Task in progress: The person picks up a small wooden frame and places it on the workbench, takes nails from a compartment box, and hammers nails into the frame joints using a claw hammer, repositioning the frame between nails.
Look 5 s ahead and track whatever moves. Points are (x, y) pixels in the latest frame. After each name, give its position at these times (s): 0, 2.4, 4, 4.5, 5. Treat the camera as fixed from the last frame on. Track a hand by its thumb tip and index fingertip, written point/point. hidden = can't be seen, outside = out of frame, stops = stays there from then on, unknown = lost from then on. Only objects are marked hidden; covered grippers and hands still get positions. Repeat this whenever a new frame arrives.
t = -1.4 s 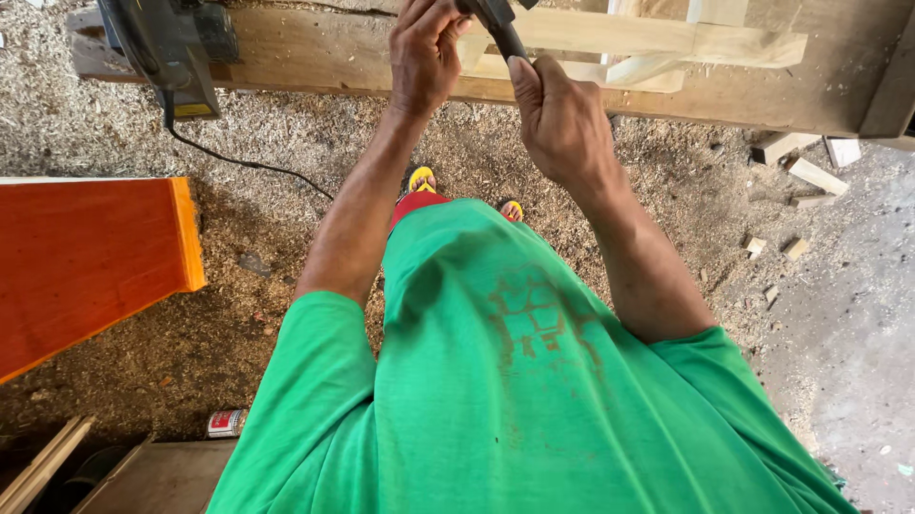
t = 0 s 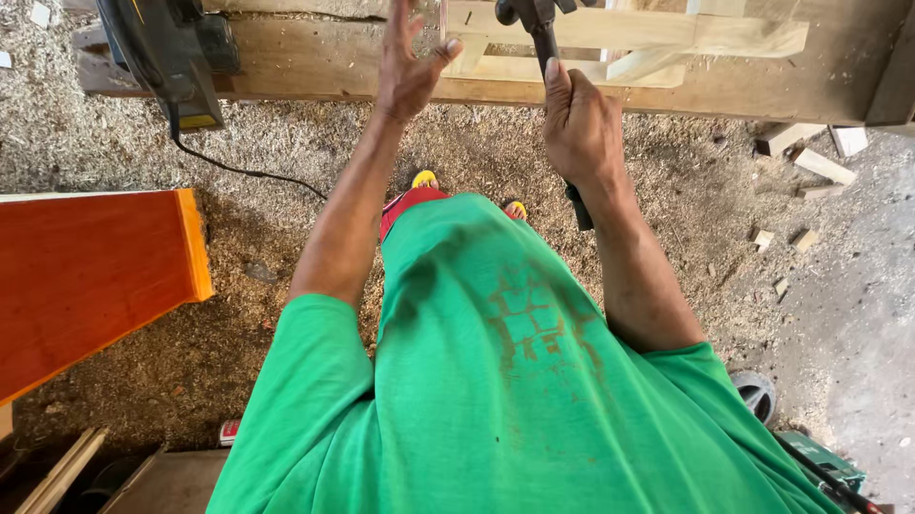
black claw hammer: (552, 74) (713, 76) (718, 79) (721, 57) (654, 53)
small pale wooden frame: (622, 36) (591, 40) (604, 36) (604, 30) (592, 34)
left hand: (464, 30)/outside (478, 20)/outside stops
right hand: (556, 65)/(553, 108) (591, 65)/(596, 53) (726, 63)/(658, 85) (709, 87)/(673, 60) (653, 73)/(606, 94)

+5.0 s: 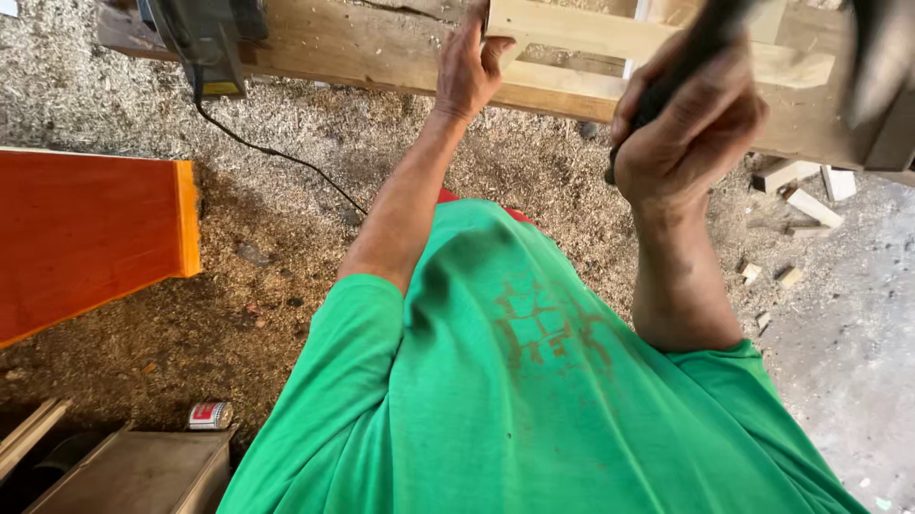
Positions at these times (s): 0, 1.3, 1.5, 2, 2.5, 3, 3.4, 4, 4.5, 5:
black claw hammer: (693, 54) (616, 77) (621, 93) (631, 100) (628, 99) (647, 100) (738, 73) (735, 72) (776, 78) (789, 86)
small pale wooden frame: (622, 40) (690, 51) stops
bunch of steel nails: hidden (586, 96) (599, 99) (602, 122) hidden hidden hidden hidden hidden hidden
left hand: (512, 17)/outside (572, 92)/(571, 75) (589, 112)/(594, 88) (568, 88)/(567, 87) (514, 2)/(514, 8) outside outside (550, 11)/(548, 16) (550, 12)/(551, 19) (538, 18)/(542, 24)
right hand: (692, 73)/(638, 93) (622, 74)/(562, 41) (628, 88)/(568, 43) (638, 92)/(588, 65) (615, 84)/(605, 105) (657, 97)/(631, 137) (781, 69)/(707, 110) (761, 97)/(696, 130) (777, 114)/(704, 140) (788, 124)/(716, 139)

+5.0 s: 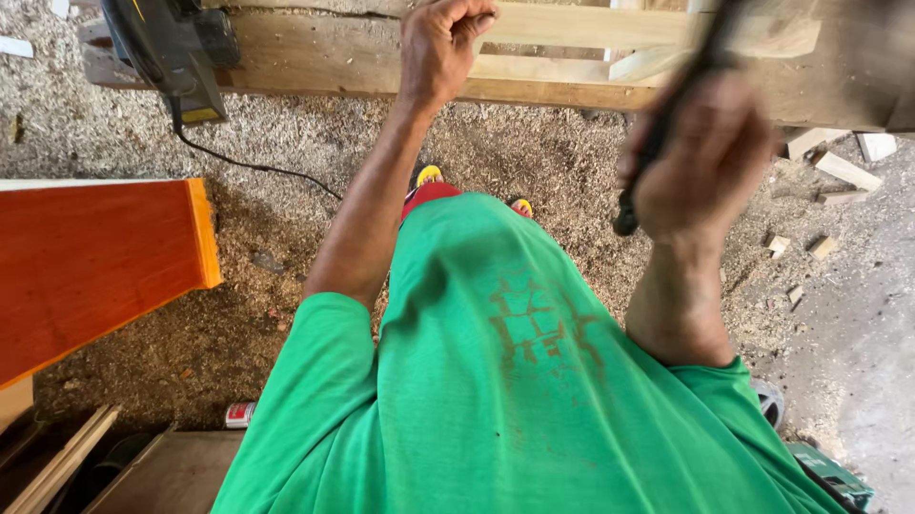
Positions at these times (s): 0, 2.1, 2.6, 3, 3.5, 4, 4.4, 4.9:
black claw hammer: (701, 64) (540, 110) (558, 106) (550, 71) (548, 74) (556, 75) (718, 63) (583, 62)
left hand: (488, 12)/(491, 18) (486, 38)/outside (485, 38)/outside unknown
right hand: (698, 104)/(645, 122) (539, 130)/(556, 137) (565, 132)/(564, 136) (562, 77)/(563, 102) (576, 75)/(576, 108) (571, 70)/(568, 108) (727, 100)/(663, 113) (606, 80)/(589, 111)

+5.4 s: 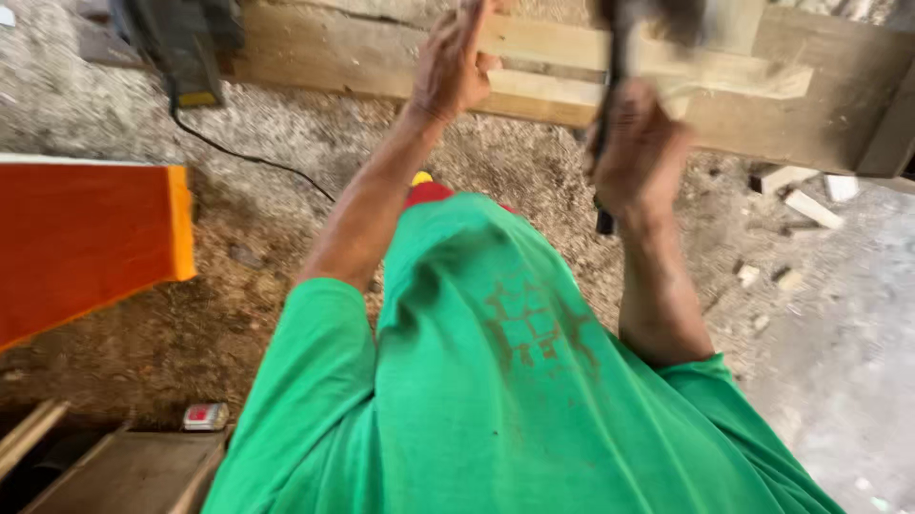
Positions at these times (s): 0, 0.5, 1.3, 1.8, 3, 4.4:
black claw hammer: (616, 79) (585, 71) (546, 72) (638, 101) (801, 175) outside
bunch of steel nails: hidden hidden hidden (605, 115) (763, 183) hidden
left hand: (497, 49)/outside (492, 38)/outside (492, 44)/outside (548, 95)/(553, 65) (729, 162)/(731, 158) (680, 60)/(678, 60)
right hand: (613, 90)/(593, 126) (605, 94)/(585, 116) (572, 80)/(560, 107) (627, 108)/(597, 60) (818, 175)/(762, 149) outside/(882, 213)

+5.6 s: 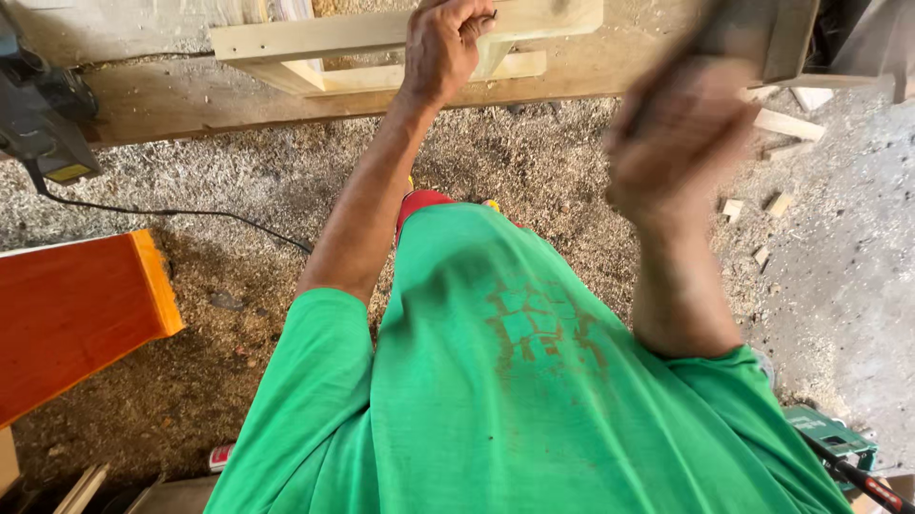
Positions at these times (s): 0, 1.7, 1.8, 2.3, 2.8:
black claw hammer: (701, 50) (616, 108) (617, 112) (576, 121) (568, 111)
small pale wooden frame: (397, 34) (416, 39) stops
left hand: (490, 12)/(491, 16) (466, 76)/(442, 21) (466, 67)/(431, 44) (467, 57)/(443, 36) (465, 59)/(444, 36)
right hand: (626, 76)/(620, 84) (648, 86)/(602, 124) (647, 96)/(603, 129) (594, 105)/(566, 130) (582, 85)/(560, 117)

